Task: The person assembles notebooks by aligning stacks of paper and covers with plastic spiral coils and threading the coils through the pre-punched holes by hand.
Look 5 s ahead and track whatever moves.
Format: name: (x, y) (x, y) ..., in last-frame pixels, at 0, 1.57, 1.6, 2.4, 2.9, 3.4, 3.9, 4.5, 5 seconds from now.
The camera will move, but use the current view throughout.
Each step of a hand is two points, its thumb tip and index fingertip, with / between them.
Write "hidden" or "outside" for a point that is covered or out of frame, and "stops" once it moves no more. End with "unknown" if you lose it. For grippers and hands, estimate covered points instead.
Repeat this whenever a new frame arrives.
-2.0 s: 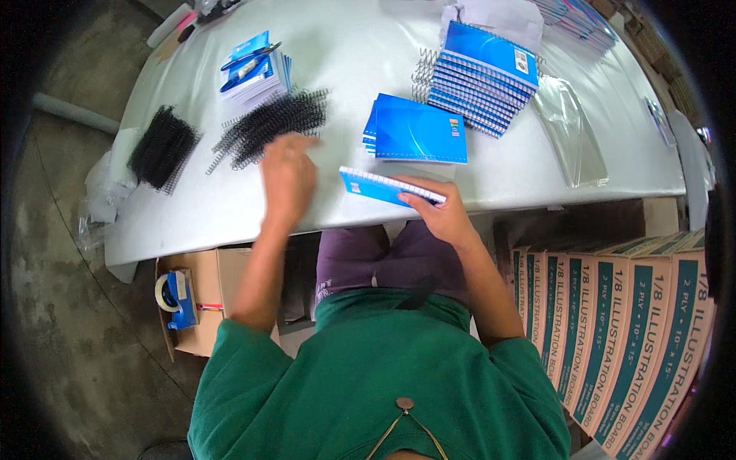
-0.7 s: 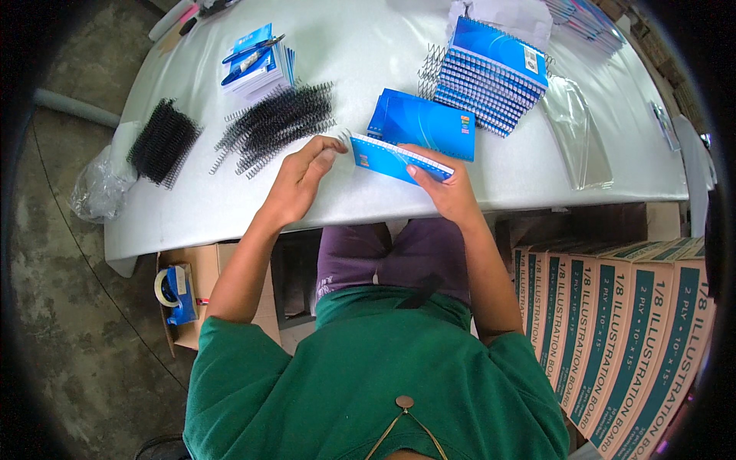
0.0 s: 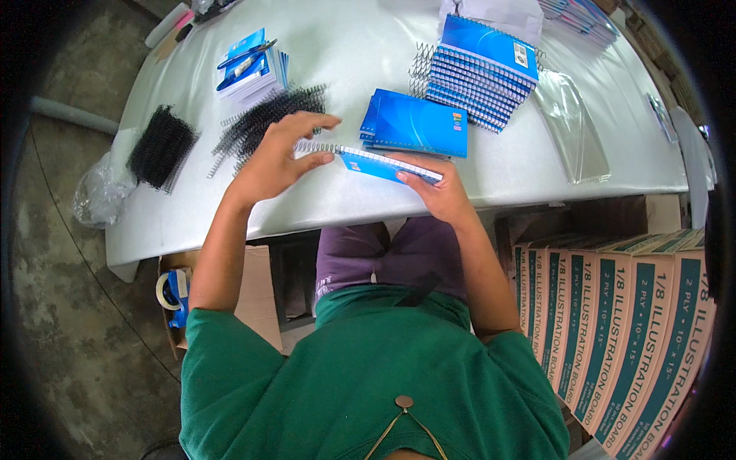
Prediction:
blue notebook: (386, 168) (363, 215) (371, 212) (374, 190) (392, 187) (498, 48) (487, 44) stops
blue notebook: (421, 124) (421, 124) (421, 124) (421, 124) (421, 124) (421, 124) (421, 124) (401, 134) (381, 175)
black spiral coil: (313, 148) (359, 205) (359, 206) (346, 178) (389, 174) (486, 65) (476, 60) stops
left hand: (334, 153)/(331, 141) (361, 213)/(319, 151) (362, 208)/(315, 149) (394, 206)/(404, 185) (406, 186)/(409, 159) (460, 60)/(452, 31) (431, 7)/(423, 26) (376, 159)/(387, 145) (349, 189)/(351, 161)
right hand: (400, 176)/(390, 158) (376, 217)/(360, 192) (376, 217)/(360, 192) (371, 203)/(370, 183) (392, 186)/(399, 150) (534, 89)/(537, 59) (524, 70)/(532, 60) (385, 209)/(399, 169) (396, 180)/(392, 163)

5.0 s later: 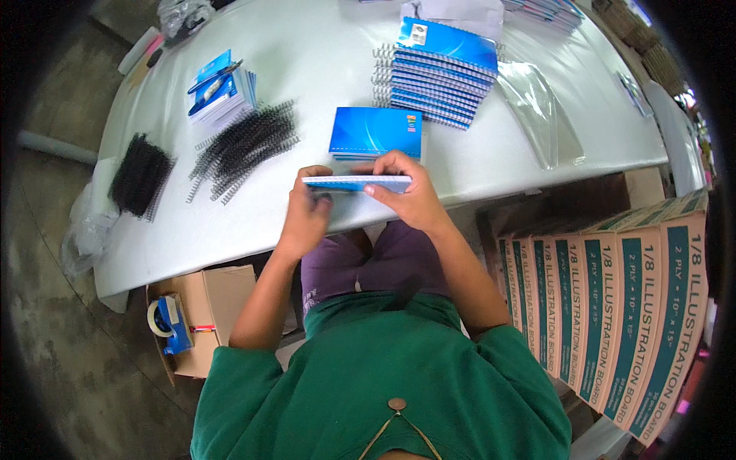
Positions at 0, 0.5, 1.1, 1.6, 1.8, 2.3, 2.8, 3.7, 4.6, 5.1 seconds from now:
blue notebook: (355, 184) (356, 174) (355, 174) (355, 179) (355, 180) (351, 183) (348, 189) (335, 219) (340, 220) (348, 198)
black spiral coil: hidden (251, 158) (276, 172) (273, 176) (267, 191) (286, 173) (294, 178) (295, 205) (321, 207) (330, 187)
left hand: (324, 201)/(324, 173) (253, 153)/(245, 146) (283, 167)/(279, 186) (297, 181)/(297, 175) (297, 177)/(303, 172) (309, 176)/(307, 159) (301, 185)/(302, 160) (343, 234)/(273, 178) (347, 212)/(297, 170) (370, 211)/(378, 192)
right hand: (369, 187)/(363, 171) (367, 183)/(357, 163) (366, 178)/(360, 162) (367, 187)/(357, 171) (368, 187)/(357, 173) (364, 191)/(353, 173) (359, 198)/(349, 180) (351, 223)/(330, 205) (335, 235)/(328, 189) (350, 205)/(361, 151)

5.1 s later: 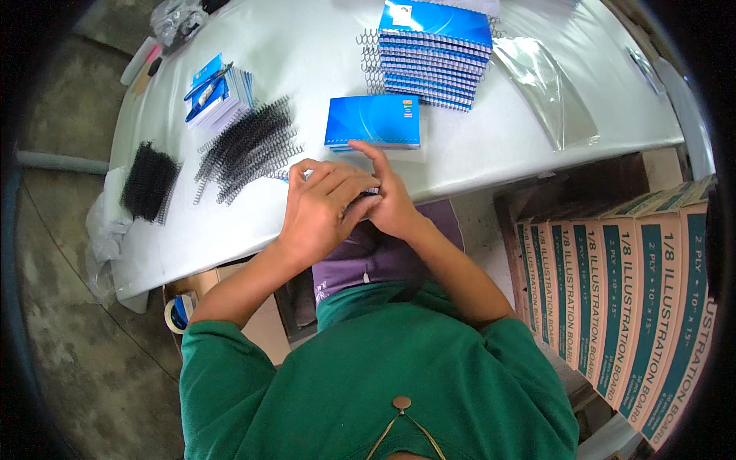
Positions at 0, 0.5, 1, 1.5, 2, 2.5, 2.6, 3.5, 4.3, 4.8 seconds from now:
blue notebook: (345, 190) (355, 184) outside (436, 17) stops
blue notebook: (373, 121) (373, 121) (373, 121) (373, 121) (365, 135) (348, 173) (348, 172) (363, 160) (359, 168) (347, 194)
black spiral coil: (322, 182) (327, 183) outside outside stops
black spiral coil: hidden hidden hidden hidden hidden hidden hidden (280, 165) (283, 161) (295, 182)
left hand: (367, 203)/(372, 183) (377, 194)/(366, 177) outside (388, 14)/(382, 26) (350, 160)/(353, 139) (313, 180)/(316, 158) (316, 185)/(316, 165) (281, 158)/(287, 170) (298, 175)/(299, 157) (331, 206)/(265, 154)
right hand: (348, 197)/(355, 142) (356, 190)/(357, 134) (501, 14)/(517, 5) (480, 31)/(488, 23) (456, 158)/(472, 132) (365, 182)/(368, 172) (361, 179)/(364, 167) (364, 169)/(356, 150) (365, 177)/(354, 160) (355, 202)/(342, 182)

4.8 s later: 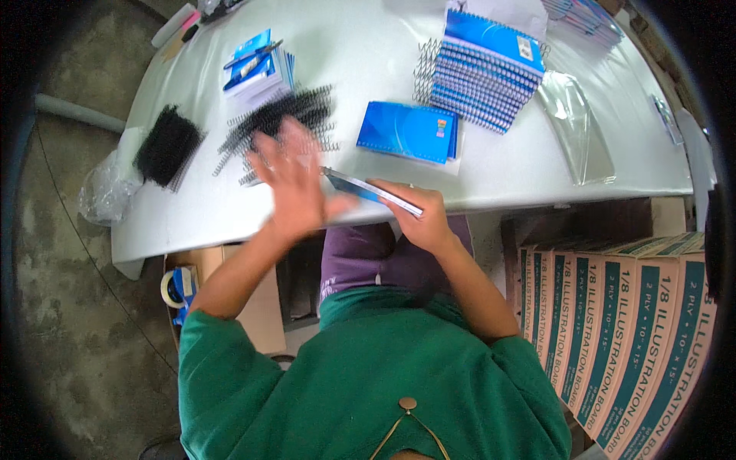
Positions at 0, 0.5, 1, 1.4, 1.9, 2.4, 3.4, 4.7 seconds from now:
blue notebook: (373, 193) (368, 203) (373, 212) (374, 205) (375, 203) (360, 199) (369, 193) hidden
black spiral coil: (328, 172) (321, 181) (337, 193) (329, 180) (344, 184) (335, 183) (354, 182) (480, 55)
left hand: (357, 203)/(305, 139) (375, 252)/(351, 193) (372, 202)/(300, 143) (383, 252)/(355, 183) (378, 186)/(324, 123) (379, 275)/(365, 204) (377, 200)/(393, 178) (436, 23)/(431, 28)
right hand: (384, 202)/(375, 180) (383, 206)/(367, 189) (377, 217)/(360, 192) (370, 209)/(362, 186) (373, 207)/(362, 186) (361, 214)/(349, 181) (363, 195)/(361, 185) (528, 63)/(542, 51)

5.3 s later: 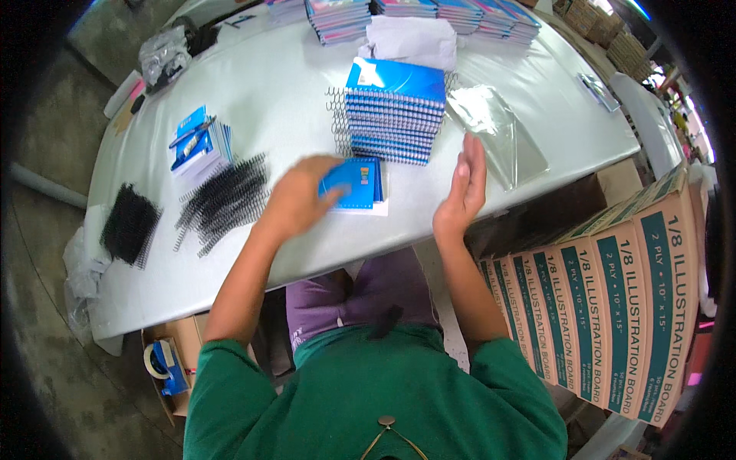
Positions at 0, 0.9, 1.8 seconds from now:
blue notebook: (342, 184) (340, 230) (341, 208)
left hand: (338, 180)/(333, 157) (303, 243)/(302, 221) (272, 210)/(274, 224)
right hand: (464, 164)/(478, 140) (341, 236)/(336, 219) (342, 216)/(333, 200)

